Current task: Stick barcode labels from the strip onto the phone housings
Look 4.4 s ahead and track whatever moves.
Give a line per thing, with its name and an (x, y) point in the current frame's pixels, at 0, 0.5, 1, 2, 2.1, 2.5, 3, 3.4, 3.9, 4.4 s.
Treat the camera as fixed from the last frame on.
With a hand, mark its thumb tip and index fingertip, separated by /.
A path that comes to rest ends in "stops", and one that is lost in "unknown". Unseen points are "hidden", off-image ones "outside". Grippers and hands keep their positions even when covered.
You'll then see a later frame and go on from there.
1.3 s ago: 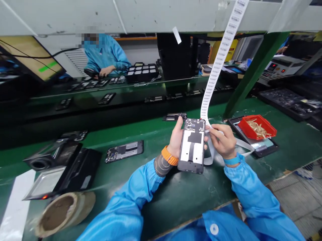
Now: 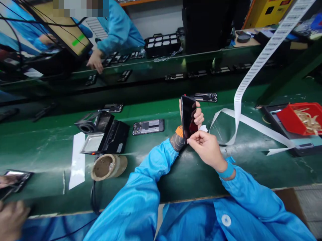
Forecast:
black phone housing: (189, 119) (167, 111) (204, 136) (188, 135) (189, 137) (183, 133) (188, 137) (192, 135) (201, 142) (207, 142)
small white sticker sheet: (203, 129) (202, 135) (205, 134) (209, 133) (210, 135) (201, 132) (198, 130) (197, 129) stops
left hand: (190, 105)/(198, 102) (154, 98)/(165, 101) (196, 107)/(216, 112) (198, 114)/(207, 125) (199, 116)/(207, 127) (196, 115)/(198, 128) (185, 105)/(213, 121) (184, 106)/(213, 118) (206, 119)/(213, 130) (206, 119)/(208, 132)
right hand: (187, 140)/(190, 144) (203, 128)/(200, 122) (211, 125)/(211, 127) (214, 123)/(213, 123) (212, 124)/(212, 124) (214, 123)/(214, 127) (216, 123)/(218, 119) (216, 122)/(217, 128) (203, 134)/(209, 141) (202, 136)/(210, 144)

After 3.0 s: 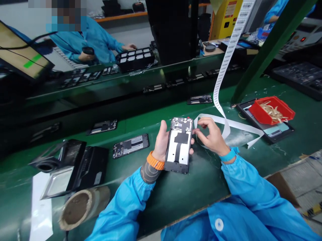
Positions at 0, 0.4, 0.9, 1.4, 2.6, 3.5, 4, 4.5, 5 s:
black phone housing: (179, 145) (182, 142) (191, 147) (197, 147) (190, 138) (156, 101) (136, 79) stops
black phone housing: (200, 100) (200, 100) (200, 100) (200, 100) (200, 100) (200, 100) (200, 100) (223, 61) (188, 139)
left hand: (164, 118)/(195, 128) (164, 119)/(195, 125) (189, 127)/(197, 137) (188, 127)/(193, 139) (177, 126)/(178, 117) unknown
right hand: (198, 130)/(199, 125) (197, 129)/(200, 134) (187, 144)/(194, 149) (186, 146)/(196, 152) (184, 147)/(186, 147) (218, 121)/(218, 126) (219, 124)/(221, 129) (224, 118)/(222, 122) (191, 125)/(190, 124)

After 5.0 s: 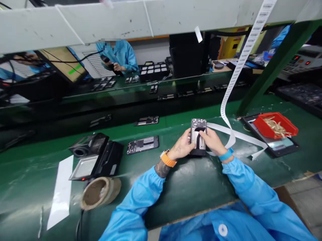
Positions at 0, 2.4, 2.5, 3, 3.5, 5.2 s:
black phone housing: (198, 137) (194, 144) (192, 139) (208, 144) (201, 133) (183, 141)
tan adhesive backing strip: hidden (200, 148) (213, 151) (212, 139) (277, 115) hidden
left hand: (199, 145)/(197, 128) (189, 119)/(205, 129) (189, 116)/(205, 126) (206, 120)/(216, 130) (204, 111)/(219, 121) (180, 126)/(184, 131)
right hand: (198, 131)/(197, 130) (200, 143)/(202, 148) (209, 139)/(210, 144) (211, 133)/(210, 136) (275, 118)/(272, 120) (218, 128)/(220, 129)

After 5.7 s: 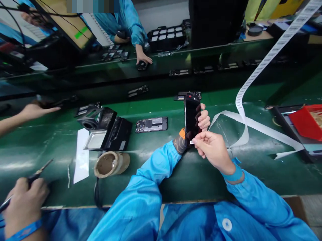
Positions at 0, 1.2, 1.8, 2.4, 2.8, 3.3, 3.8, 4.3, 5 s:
black phone housing: (193, 120) (186, 125) (197, 134) (194, 132) (193, 131) (197, 134) (205, 132) (209, 136) (207, 132)
small white sticker sheet: hidden (207, 128) (218, 135) (212, 136) (205, 133) (197, 129) (191, 125) stops
left hand: (197, 104)/(202, 108) (191, 119)/(204, 116) (203, 130)/(213, 127) (199, 111)/(211, 125) (193, 110)/(208, 128) (187, 106)/(215, 109) (211, 109)/(223, 126) (220, 115)/(218, 127) (213, 110)/(211, 114)
right hand: (190, 139)/(195, 143) (215, 124)/(216, 126) (220, 123)/(219, 126) (218, 124)/(216, 126) (218, 125)/(218, 129) (220, 119)/(217, 123) (209, 132)/(213, 140) (211, 131)/(217, 138) (213, 128)/(219, 124)

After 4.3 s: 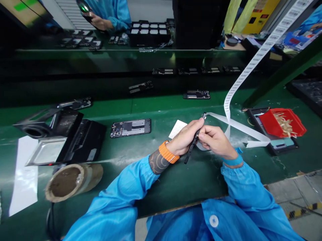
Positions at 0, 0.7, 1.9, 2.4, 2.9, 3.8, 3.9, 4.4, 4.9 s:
black phone housing: (195, 138) (193, 133) (158, 57) (151, 59) (144, 60) stops
black phone housing: (197, 94) (197, 94) (197, 94) (197, 94) (198, 112) (200, 131) (198, 131) (199, 135) (195, 128)
long white barcode label strip: (227, 103) (227, 103) (227, 97) (225, 97) (228, 96) (231, 101) stops
left hand: (205, 118)/(204, 129) (199, 113)/(197, 117) (168, 61)/(163, 60) (177, 56)/(175, 52) unknown
right hand: (198, 134)/(203, 141) (199, 130)/(205, 126) (231, 121)/(230, 124) (232, 122)/(229, 124) (235, 119)/(232, 122) (211, 123)/(211, 115) (210, 126)/(207, 121) (209, 129)/(206, 130) (211, 134)/(211, 139)

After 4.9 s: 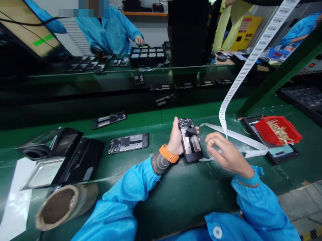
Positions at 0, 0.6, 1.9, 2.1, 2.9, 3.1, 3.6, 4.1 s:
black phone housing: (190, 140) (194, 145) (193, 150) (193, 150) (202, 132) (195, 141) (190, 153) (187, 140)
long white barcode label strip: (222, 114) (222, 114) (222, 114) (222, 114) (225, 97) (220, 105) (220, 115) (242, 119)
left hand: (176, 117)/(198, 126) (186, 120)/(206, 126) (193, 124)/(205, 133) unknown
right hand: (205, 146)/(206, 151) (202, 139)/(200, 137) (197, 142)/(195, 145) (197, 144)/(196, 148) (295, 119)/(295, 117) (238, 130)/(236, 126) (224, 139)/(219, 138) (221, 134)/(222, 136)

